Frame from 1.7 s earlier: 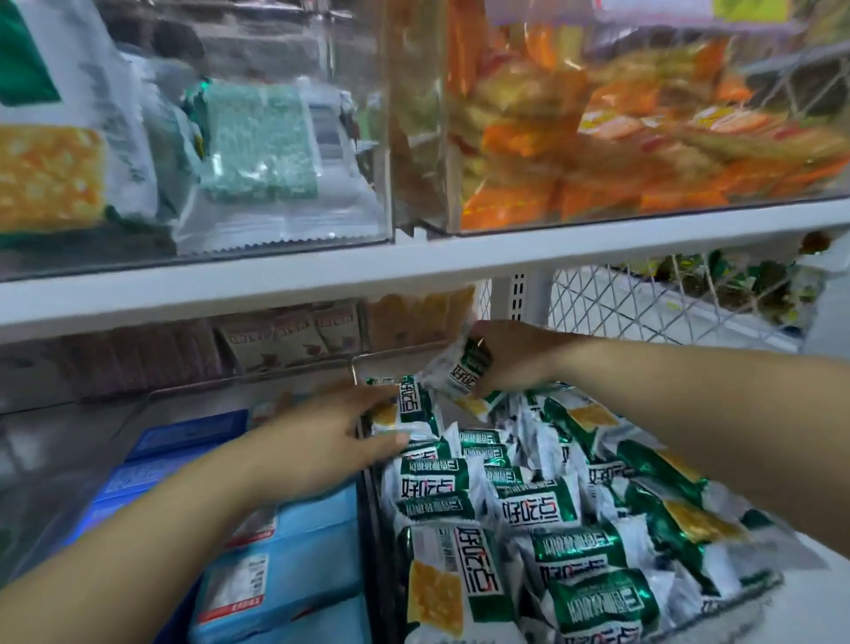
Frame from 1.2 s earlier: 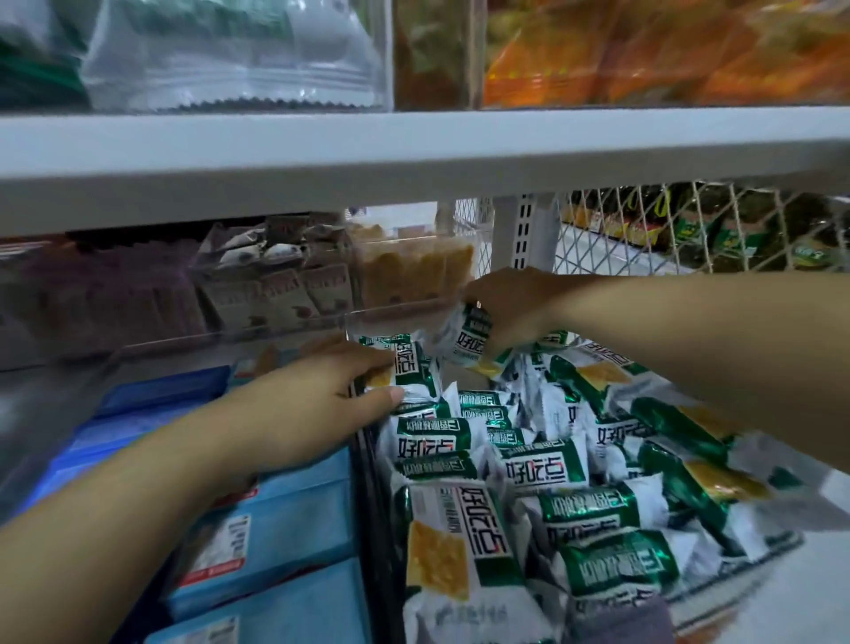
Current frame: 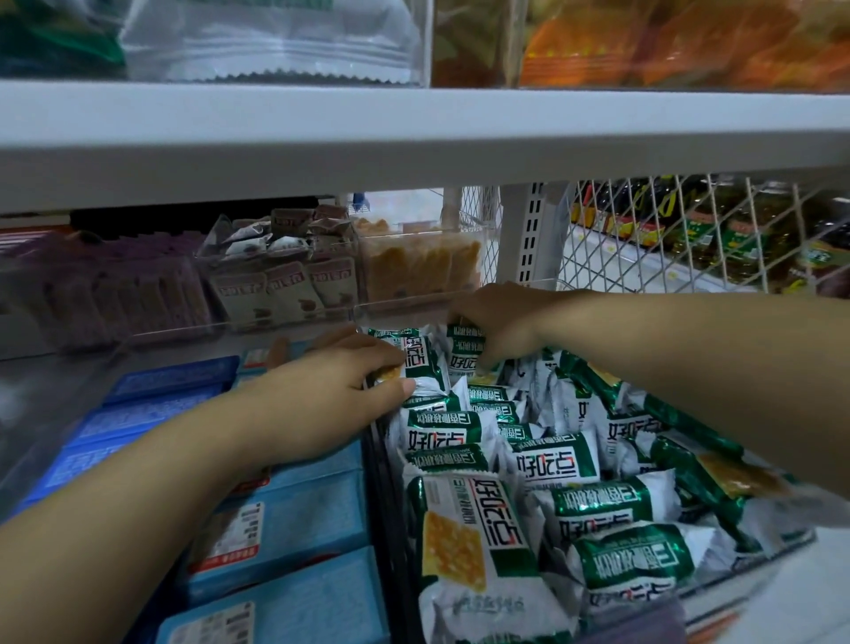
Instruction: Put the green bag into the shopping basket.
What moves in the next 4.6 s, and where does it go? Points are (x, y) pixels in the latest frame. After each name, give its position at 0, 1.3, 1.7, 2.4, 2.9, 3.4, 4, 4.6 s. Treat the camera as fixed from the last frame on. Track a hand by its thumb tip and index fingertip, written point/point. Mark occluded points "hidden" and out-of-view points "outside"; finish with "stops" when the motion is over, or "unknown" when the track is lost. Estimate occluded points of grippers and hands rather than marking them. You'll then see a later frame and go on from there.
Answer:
green and white cracker packet: (465, 348) (477, 375) (472, 368) (472, 368) hidden hidden hidden hidden
green and white cracker packet: (409, 361) (412, 361) (409, 360) (411, 362) (417, 358) (411, 365) (415, 389) (423, 396)
left hand: (423, 374)/(419, 352) (417, 380)/(425, 351) (436, 371)/(423, 357) (420, 374)/(420, 352) (409, 374)/(396, 370) (413, 367)/(413, 319) (391, 363)/(410, 353) (403, 379)/(374, 403)
right hand: (473, 369)/(448, 320) (490, 358)/(450, 358) (495, 340)/(462, 341) (477, 338)/(448, 339) (458, 383)/(450, 367) (405, 377)/(437, 368) (424, 374)/(407, 358) (431, 375)/(431, 366)

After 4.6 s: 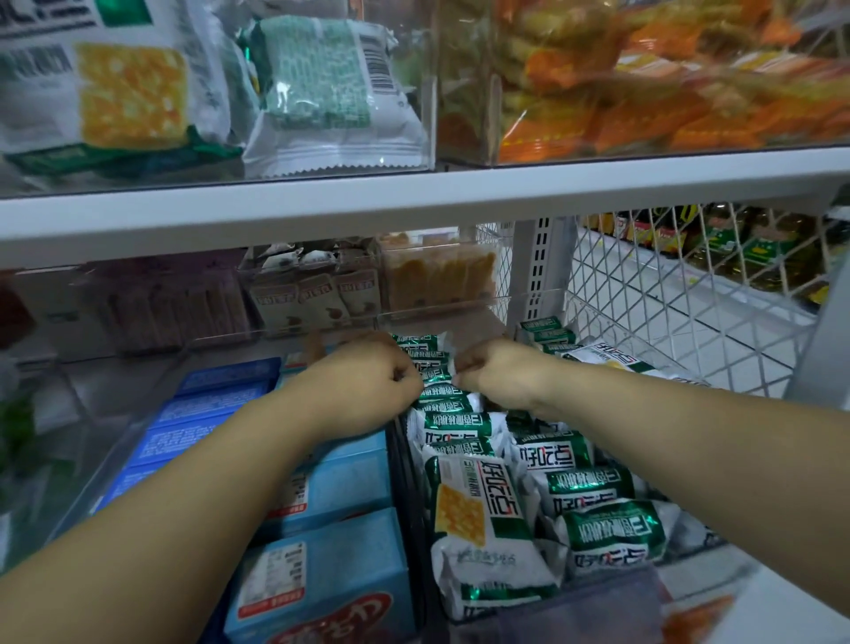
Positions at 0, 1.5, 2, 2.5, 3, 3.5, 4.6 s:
green and white cracker packet: (481, 518) (504, 420) (518, 432) (515, 430) (522, 397) (590, 408) (517, 397)
green and white cracker packet: hidden (714, 415) (694, 445) (676, 422) (645, 454) (638, 471) (522, 420)
green and white cracker packet: (685, 429) (685, 429) hidden hidden hidden hidden (711, 472)
left hand: (421, 376)/(397, 398) (525, 417)/(491, 368) (539, 423)/(536, 395) (529, 414)/(520, 392) (526, 385)/(532, 389) (726, 508)/(650, 387) (553, 430)/(546, 368)
right hand: (446, 375)/(447, 367) (742, 462)/(710, 399) (713, 468)/(690, 411) (687, 409)/(644, 352) (667, 464)/(685, 378) (660, 470)/(698, 403) (755, 511)/(713, 435)

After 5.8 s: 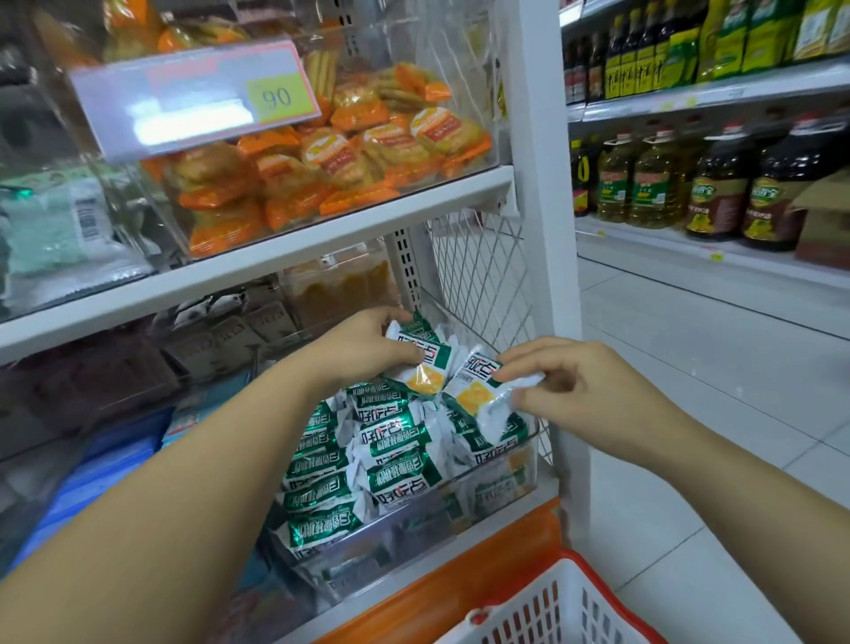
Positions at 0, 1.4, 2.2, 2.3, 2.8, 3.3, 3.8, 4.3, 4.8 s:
green and white cracker packet: (422, 359) (367, 353) (385, 382) (384, 380) hidden hidden hidden hidden hidden
green and white cracker packet: hidden hidden hidden hidden (487, 444) (484, 446) (515, 413) outside outside
left hand: (425, 349)/(417, 319) (376, 368)/(356, 319) (387, 369)/(385, 355) (384, 366)/(382, 351) (401, 379)/(384, 351) (443, 433)/(422, 384) (446, 439)/(415, 394) outside outside
right hand: (505, 394)/(484, 381) (421, 459)/(397, 447) (425, 475)/(405, 472) (432, 457)/(405, 431) (486, 453)/(456, 414) (467, 440)/(456, 426) (513, 395)/(507, 390) (506, 625)/(497, 639) outside

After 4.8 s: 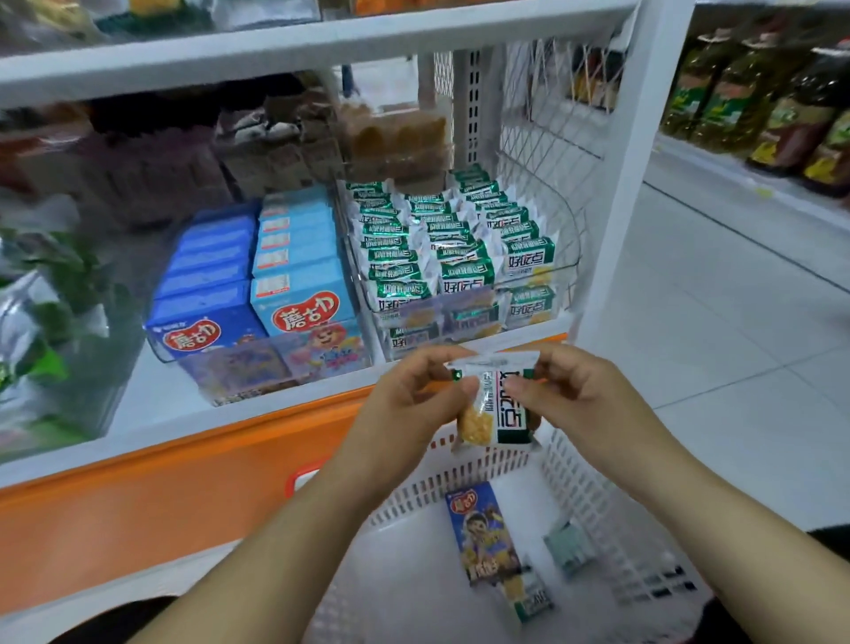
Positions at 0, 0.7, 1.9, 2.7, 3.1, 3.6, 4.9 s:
green and white cracker packet: (494, 400) (512, 395) (477, 399) (483, 402) (471, 312) (443, 149) (426, 198)
left hand: (483, 380)/(493, 357) (472, 429)/(468, 414) (445, 379)/(477, 374) (439, 378)/(466, 374) (485, 324)/(493, 270) (445, 149)/(428, 131) (432, 186)/(419, 188)
right hand: (501, 379)/(495, 376) (510, 389)/(497, 374) (516, 384)/(504, 391) (477, 425)/(457, 369) (472, 325)/(472, 321) (517, 240)/(507, 213) (518, 260)/(510, 241)

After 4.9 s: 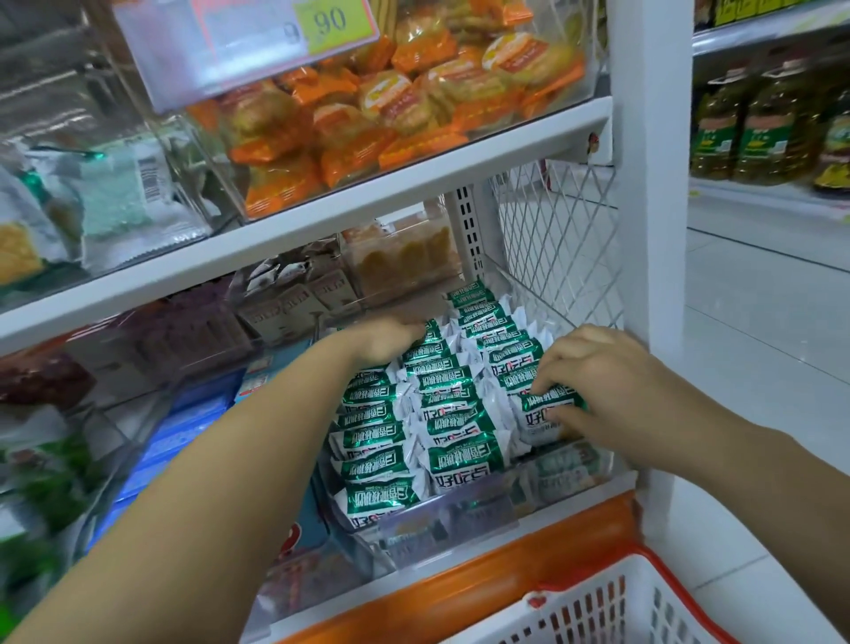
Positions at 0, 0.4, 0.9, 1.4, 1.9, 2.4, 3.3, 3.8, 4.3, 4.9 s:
green and white cracker packet: (547, 409) (559, 353) (529, 373) (552, 358) (540, 351) (500, 423) (496, 428) (420, 328) (411, 311) hidden
left hand: (426, 322)/(418, 320) (490, 344)/(499, 322) (482, 333)/(510, 350) (487, 386)/(506, 373) (476, 391)/(507, 409) (486, 431)/(495, 403) (463, 389)/(462, 382) (414, 329)/(413, 308) (407, 314)/(402, 294) (444, 318)/(448, 307)
right hand: (536, 419)/(521, 394) (546, 343)/(530, 295) (544, 377)/(534, 335) (564, 352)/(544, 334) (547, 356)/(545, 311) (539, 384)/(540, 363) (517, 439)/(501, 389) (530, 380)/(512, 326) (540, 431)/(522, 397) (524, 395)/(504, 359)

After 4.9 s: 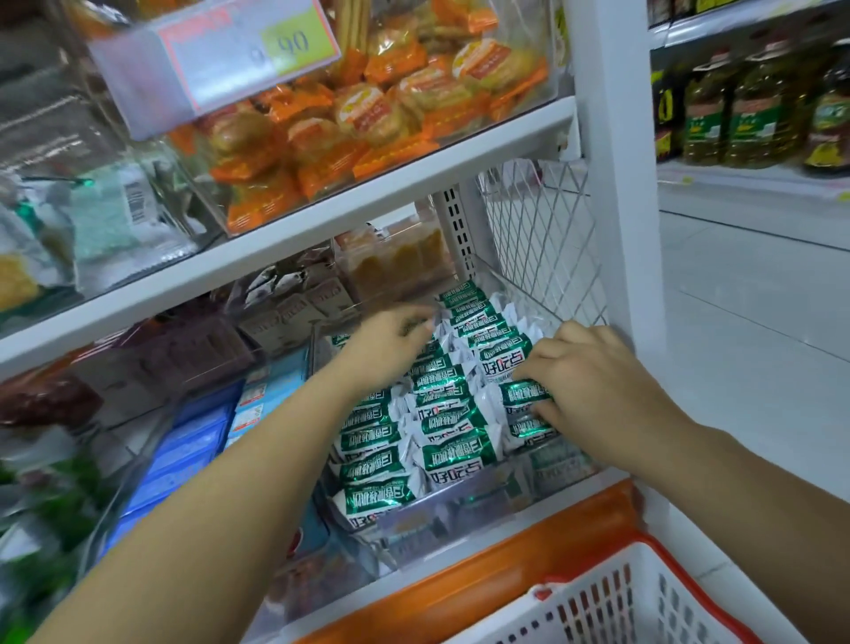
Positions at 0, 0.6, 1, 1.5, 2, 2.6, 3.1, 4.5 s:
green and white cracker packet: (523, 397) (547, 410) (620, 473) (613, 442) (637, 412) (604, 412) (577, 481) (404, 341)
left hand: (434, 319)/(439, 308) (539, 370)/(543, 364) (564, 381)/(607, 390) (555, 364)/(593, 363) (556, 437)/(567, 413) (503, 393)/(561, 419) (560, 494)/(571, 414) (410, 345)/(401, 315)
right hand: (513, 390)/(493, 356) (532, 388)/(529, 353) (629, 403)/(608, 414) (611, 414)/(583, 395) (630, 390)/(608, 401) (612, 422)/(596, 367) (611, 402)/(596, 417) (515, 353)/(500, 326)

